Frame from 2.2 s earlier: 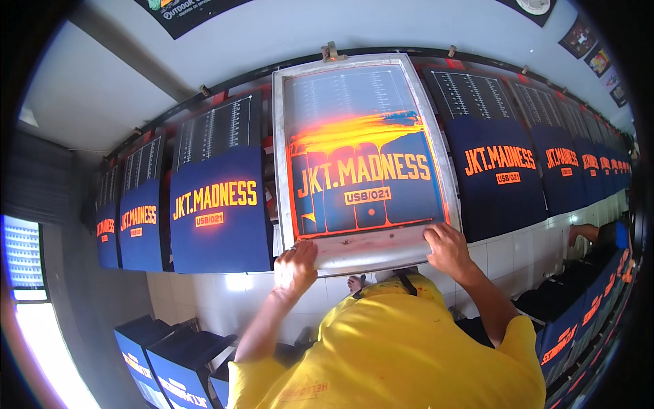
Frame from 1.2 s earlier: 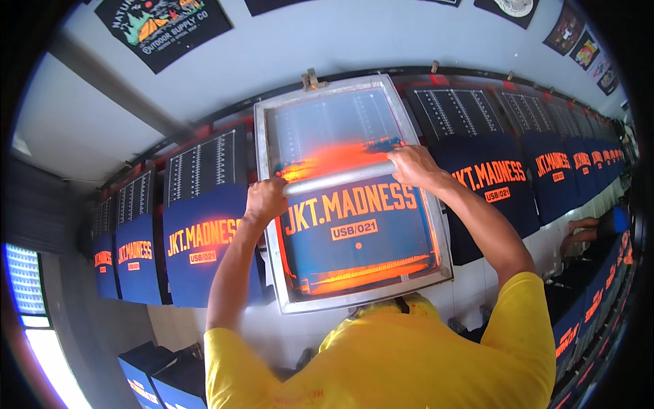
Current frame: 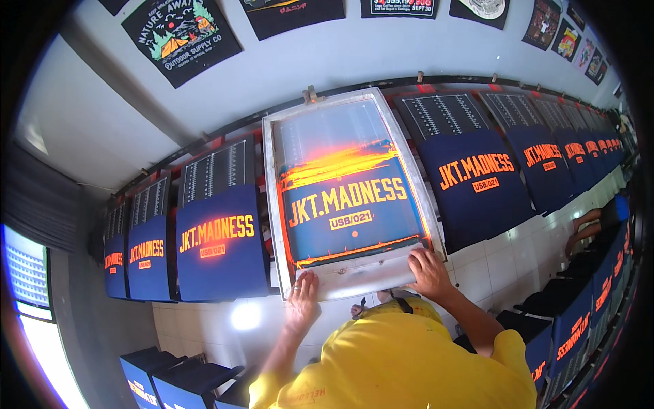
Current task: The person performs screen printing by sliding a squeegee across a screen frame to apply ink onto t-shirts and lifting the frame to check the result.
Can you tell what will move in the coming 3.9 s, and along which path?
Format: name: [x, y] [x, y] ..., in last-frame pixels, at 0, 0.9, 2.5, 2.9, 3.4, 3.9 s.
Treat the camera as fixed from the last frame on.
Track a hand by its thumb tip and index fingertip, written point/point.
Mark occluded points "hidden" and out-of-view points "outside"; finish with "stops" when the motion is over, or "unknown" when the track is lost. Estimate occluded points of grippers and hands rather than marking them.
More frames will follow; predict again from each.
metal screen printing frame: [347, 184] [338, 180] [351, 174] [352, 171] [350, 176] [345, 170]
metal-handled squeegee: [363, 275] [366, 259] stops
left hand: [309, 293]/[313, 275] [274, 247]/[274, 249] [272, 250]/[276, 252] [278, 249]/[280, 251] [284, 246]/[286, 250] [277, 241]/[279, 249]
right hand: [404, 282]/[410, 256] [432, 202]/[431, 203] [447, 209]/[445, 214] [448, 206]/[447, 212] [443, 203]/[442, 211] [440, 200]/[440, 209]

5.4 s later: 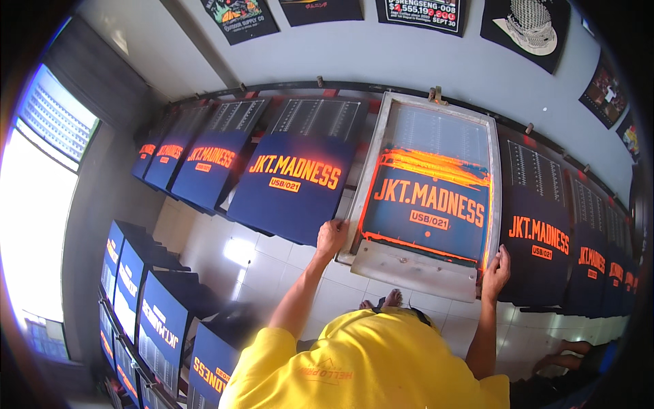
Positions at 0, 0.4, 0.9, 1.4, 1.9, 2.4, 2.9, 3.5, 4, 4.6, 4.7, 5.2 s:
metal-handled squeegee: [415, 272] [407, 269] [420, 245] [443, 164] [441, 169] [424, 249] [432, 174] [418, 249] [421, 258] [417, 272] stops
left hand: [346, 221]/[342, 225] [355, 276]/[355, 290] [404, 278]/[407, 288] [408, 276]/[402, 290] [406, 274]/[402, 290] [407, 271]/[398, 289] [407, 276]/[400, 290] [408, 272]/[403, 287] [408, 275]/[406, 285] [395, 290]/[397, 289] [377, 268]/[381, 267] [347, 227]/[345, 223]
right hand: [496, 255]/[499, 247] [432, 294]/[432, 272] [433, 256]/[438, 244] [457, 171]/[459, 159] [454, 174]/[455, 165] [437, 255]/[443, 244] [442, 182]/[445, 175] [434, 254]/[438, 242] [438, 267]/[443, 256] [452, 275]/[463, 259] [483, 260]/[491, 251] [496, 259]/[496, 255]

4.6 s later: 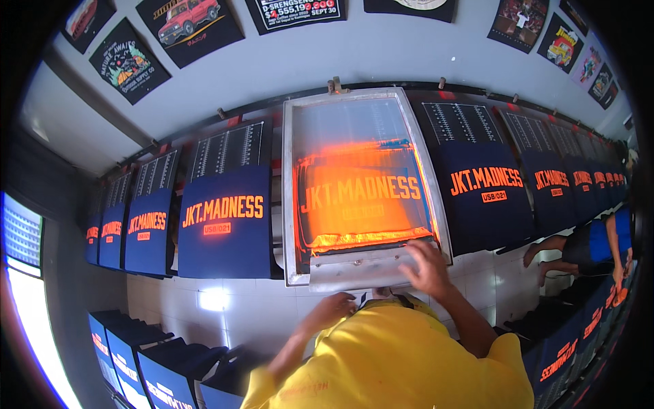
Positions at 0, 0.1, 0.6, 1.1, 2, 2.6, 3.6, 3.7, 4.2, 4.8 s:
metal-handled squeegee: [373, 268] [375, 265] [375, 265] [375, 265] [370, 242] [373, 242] [359, 154] [358, 153] [353, 209] [346, 211]
left hand: [352, 300]/[354, 297] [323, 289]/[329, 285] [285, 254]/[282, 250] [284, 250]/[280, 248] [311, 256]/[316, 242] [314, 254]/[321, 242] [309, 163]/[314, 156] [307, 162]/[312, 155] [292, 220]/[298, 209] [289, 222]/[296, 210]
right hand: [403, 265]/[409, 246] [433, 237]/[438, 225] [449, 225]/[448, 221] [446, 224]/[447, 218] [428, 246]/[427, 235] [432, 241]/[428, 234] [408, 146]/[405, 143] [407, 144]/[405, 140] [413, 201]/[409, 196] [401, 208]/[397, 202]

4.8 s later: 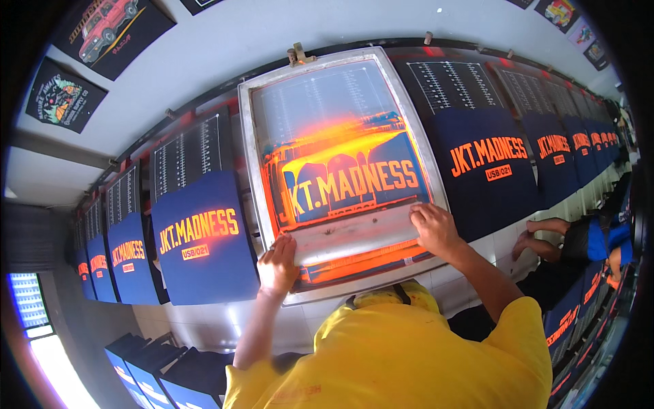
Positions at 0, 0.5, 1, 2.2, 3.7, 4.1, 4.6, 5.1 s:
metal screen printing frame: [339, 170] [339, 170] [339, 170] [345, 173] [325, 173] [304, 172] [349, 159] [361, 159]
metal-handled squeegee: [354, 233] [334, 166] [341, 166] [391, 267] stops
left hand: [286, 257]/[292, 242] [268, 182]/[273, 174] [261, 208]/[267, 197] [298, 313]/[280, 297] [258, 270]/[260, 272] [238, 274]/[244, 277] [290, 267]/[291, 266] [305, 257]/[304, 256]
right hand: [421, 224]/[416, 218] [403, 148]/[401, 147] [431, 161]/[428, 157] [465, 268]/[471, 254] [431, 223]/[430, 220] [418, 218]/[416, 214] [462, 209]/[462, 206] [468, 207]/[468, 205]

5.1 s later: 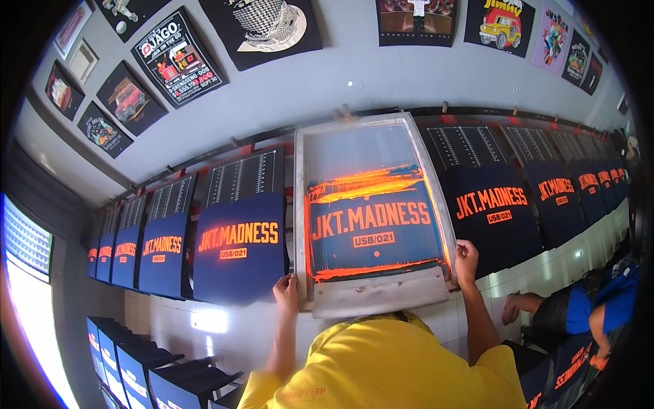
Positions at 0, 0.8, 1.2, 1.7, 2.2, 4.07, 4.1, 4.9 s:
metal screen printing frame: [368, 208] [363, 209] [359, 211] [355, 207] [326, 230] [315, 234] [315, 235] [322, 230]
metal-handled squeegee: [380, 294] [380, 294] [380, 294] [380, 294] [361, 310] [328, 229] [329, 236] [341, 210]
left hand: [292, 275]/[293, 276] [291, 279]/[290, 280] [289, 283]/[287, 284] [276, 279]/[274, 282] [263, 318]/[266, 321] [329, 333]/[334, 345] stops
right hand: [457, 246]/[456, 243] [452, 251]/[451, 248] [448, 252]/[447, 250] [456, 247]/[455, 243] [393, 322]/[388, 305] [334, 242]/[330, 231] [334, 249]/[330, 238] [350, 217]/[348, 207]

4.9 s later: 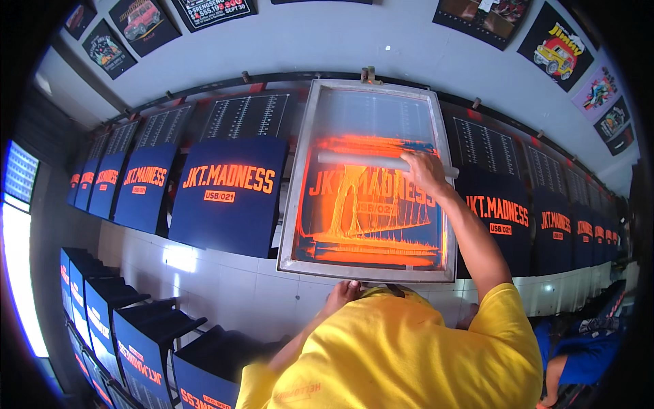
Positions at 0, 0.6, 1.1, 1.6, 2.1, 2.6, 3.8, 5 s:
metal-handled squeegee: [384, 164] [382, 204] [374, 258] [377, 263] [385, 266] [385, 266] [393, 240] [392, 207]
left hand: [355, 281]/[355, 290] [356, 277]/[355, 289] [358, 274]/[354, 290] [362, 283]/[361, 287] [288, 239]/[286, 232] [289, 237]/[287, 234] [328, 242]/[335, 232] [335, 203]/[344, 194]
right hand: [404, 171]/[406, 161] [402, 210]/[403, 200] [394, 272]/[397, 259] [387, 286]/[396, 264] [460, 246]/[462, 239] [461, 242]/[461, 237] [448, 252]/[451, 244] [446, 214]/[444, 207]

